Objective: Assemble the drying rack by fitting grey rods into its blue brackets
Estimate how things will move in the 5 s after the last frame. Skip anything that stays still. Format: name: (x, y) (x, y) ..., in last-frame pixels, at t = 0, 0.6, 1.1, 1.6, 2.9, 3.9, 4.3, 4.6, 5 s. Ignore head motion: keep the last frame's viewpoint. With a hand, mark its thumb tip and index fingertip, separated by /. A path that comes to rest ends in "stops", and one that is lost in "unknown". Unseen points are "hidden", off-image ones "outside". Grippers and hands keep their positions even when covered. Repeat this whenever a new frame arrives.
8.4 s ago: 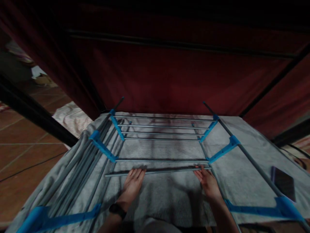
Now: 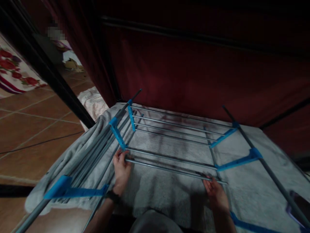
grey metal rod: (172, 170) (170, 167) (169, 167) (168, 169) (156, 158) (190, 149) (171, 162) (166, 168) (165, 170)
left hand: (129, 161)/(129, 153) (131, 157)/(125, 153) (136, 157)/(132, 159) (152, 165)/(148, 168) (171, 166)/(170, 165) (152, 162)/(156, 159) (147, 167)/(153, 164) (147, 170)/(153, 168) (147, 172)/(152, 170)

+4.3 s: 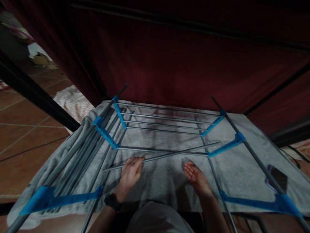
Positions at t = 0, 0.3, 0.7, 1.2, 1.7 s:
grey metal rod: (165, 155) (161, 162) stops
left hand: (141, 164)/(147, 160) (142, 167)/(147, 163) (142, 168)/(147, 165) (138, 163)/(141, 162) (124, 161)/(125, 158)
right hand: (191, 166)/(189, 164) (195, 165)/(196, 163) (203, 164)/(204, 164) (206, 165)/(205, 164) (207, 166)/(206, 165)

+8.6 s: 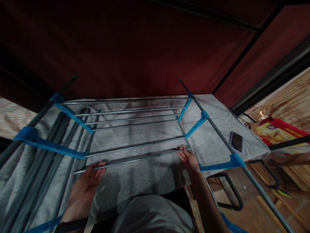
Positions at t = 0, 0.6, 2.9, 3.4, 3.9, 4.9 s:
grey metal rod: (140, 159) (142, 161) (147, 162) (147, 162) (146, 161) (144, 159)
left hand: (95, 169)/(95, 164) (132, 165)/(133, 159) (120, 166)/(122, 163) (120, 165)/(121, 164) (118, 167)/(121, 163) (115, 165)/(119, 160)

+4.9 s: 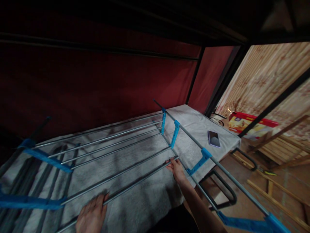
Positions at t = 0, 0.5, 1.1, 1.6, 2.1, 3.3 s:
left hand: (102, 203)/(106, 196) (104, 205)/(109, 198) (104, 204)/(107, 198) (111, 202)/(112, 197) (114, 200)/(115, 197) (114, 200)/(113, 198)

